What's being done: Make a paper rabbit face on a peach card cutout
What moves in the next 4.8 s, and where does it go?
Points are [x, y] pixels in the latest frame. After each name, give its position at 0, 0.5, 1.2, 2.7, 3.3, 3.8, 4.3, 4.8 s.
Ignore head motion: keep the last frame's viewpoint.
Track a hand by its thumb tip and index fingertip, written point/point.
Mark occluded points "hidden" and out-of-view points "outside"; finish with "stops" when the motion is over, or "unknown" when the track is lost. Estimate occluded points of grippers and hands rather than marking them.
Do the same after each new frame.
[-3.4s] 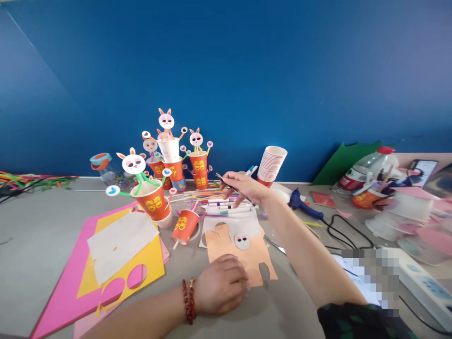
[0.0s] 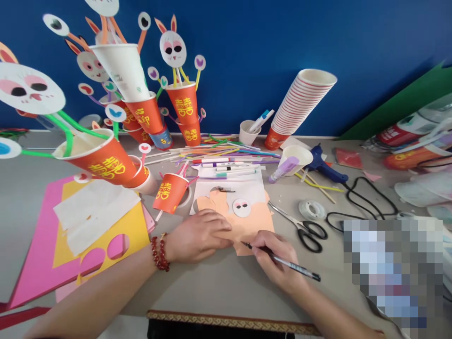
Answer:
right hand: [258, 246]/[258, 254] [256, 246]/[256, 255] [256, 246]/[255, 256] [257, 251]/[261, 265] [257, 252]/[262, 264] [256, 245]/[258, 254] stops

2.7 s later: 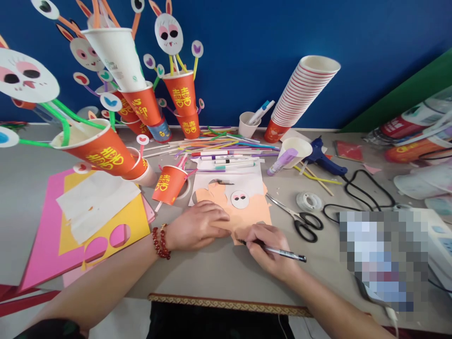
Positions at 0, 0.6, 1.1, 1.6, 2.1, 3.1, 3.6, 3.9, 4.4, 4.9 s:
right hand: [252, 240]/[256, 252] [253, 241]/[257, 251] [252, 234]/[254, 242] [253, 234]/[253, 243] [252, 234]/[253, 244] [253, 235]/[254, 244] [255, 235]/[256, 246] [254, 236]/[257, 245] [256, 239]/[259, 249] [256, 241]/[259, 252]

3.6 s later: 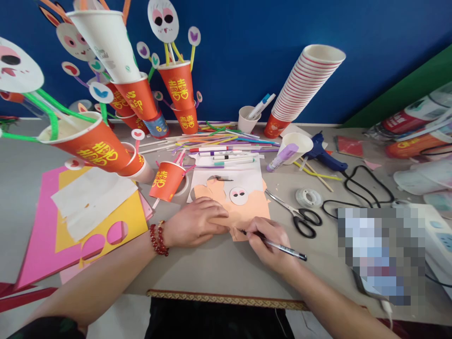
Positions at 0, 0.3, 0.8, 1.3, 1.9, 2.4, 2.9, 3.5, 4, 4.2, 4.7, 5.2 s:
black gel pen: [273, 244] [274, 245] [276, 247] [276, 248] [284, 244] [286, 239] [279, 242] stops
right hand: [253, 232]/[255, 242] [253, 232]/[256, 242] [255, 235]/[258, 245] [254, 238]/[258, 248] [257, 234]/[259, 243] [263, 231]/[264, 239] [258, 231]/[260, 240] [257, 231]/[259, 239] [257, 231]/[259, 240] [257, 230]/[259, 240] [257, 233]/[259, 242] [257, 236]/[261, 245]

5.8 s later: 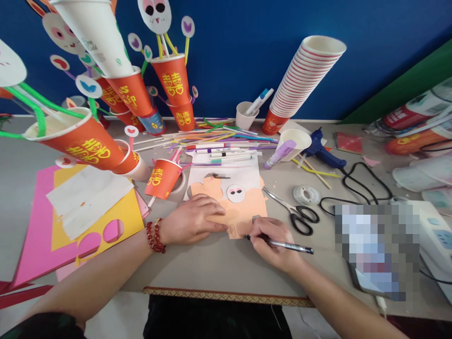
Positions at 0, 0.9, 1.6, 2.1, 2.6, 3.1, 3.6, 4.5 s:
right hand: [255, 237]/[259, 245] [256, 228]/[257, 237] [254, 227]/[256, 237] [255, 227]/[255, 237] [255, 227]/[256, 237] stops

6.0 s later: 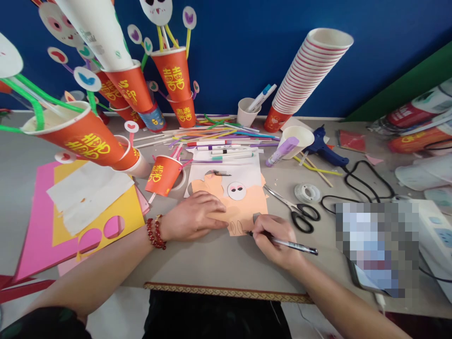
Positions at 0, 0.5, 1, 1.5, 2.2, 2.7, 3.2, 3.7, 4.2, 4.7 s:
black gel pen: [282, 242] [281, 243] [281, 243] [281, 243] [290, 236] [288, 220] [295, 187] [302, 195] [299, 200] [291, 212]
black pen cap: [222, 174] [222, 174] [222, 174] [222, 174] [222, 174] [222, 174] [226, 177] [245, 180] [273, 202] [272, 222]
left hand: [214, 225]/[228, 227] [213, 225]/[228, 226] [214, 225]/[228, 226] [214, 224]/[228, 226] [213, 224]/[229, 227] [215, 223]/[228, 226] [219, 178]/[222, 178] [240, 177]/[240, 178] [255, 199]/[256, 198] [248, 213]/[251, 216]
right hand: [258, 232]/[262, 242] [258, 233]/[262, 244] [258, 235]/[261, 245] [258, 234]/[262, 243] [263, 224]/[263, 230] [270, 209]/[263, 201] [281, 180]/[275, 182] [294, 188]/[285, 192] [287, 191]/[285, 199] [278, 203]/[277, 212]

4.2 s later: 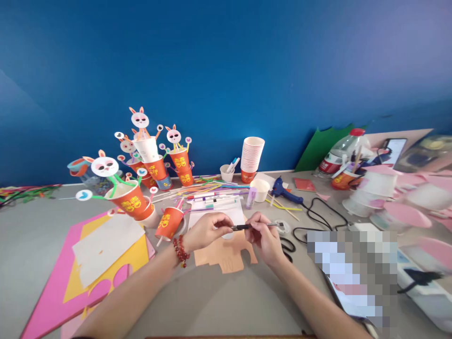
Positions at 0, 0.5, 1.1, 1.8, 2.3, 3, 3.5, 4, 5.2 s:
black gel pen: [257, 226] [253, 236] [219, 212] stops
black pen cap: [239, 228] [237, 240] [207, 214] stops
white marker with red ends: [201, 197] [201, 197] [201, 197] hidden hidden [203, 194] [241, 239] [245, 266] [244, 262]
left hand: [232, 230]/[233, 230] [228, 242]/[231, 244] [210, 217]/[210, 219] unknown
right hand: [251, 222]/[252, 228] [247, 231]/[248, 239] [238, 225]/[238, 228] [233, 232]/[235, 238] [233, 234]/[234, 239] [234, 231]/[233, 234] [232, 236]/[230, 241] [225, 262]/[234, 281] [233, 261]/[236, 266]

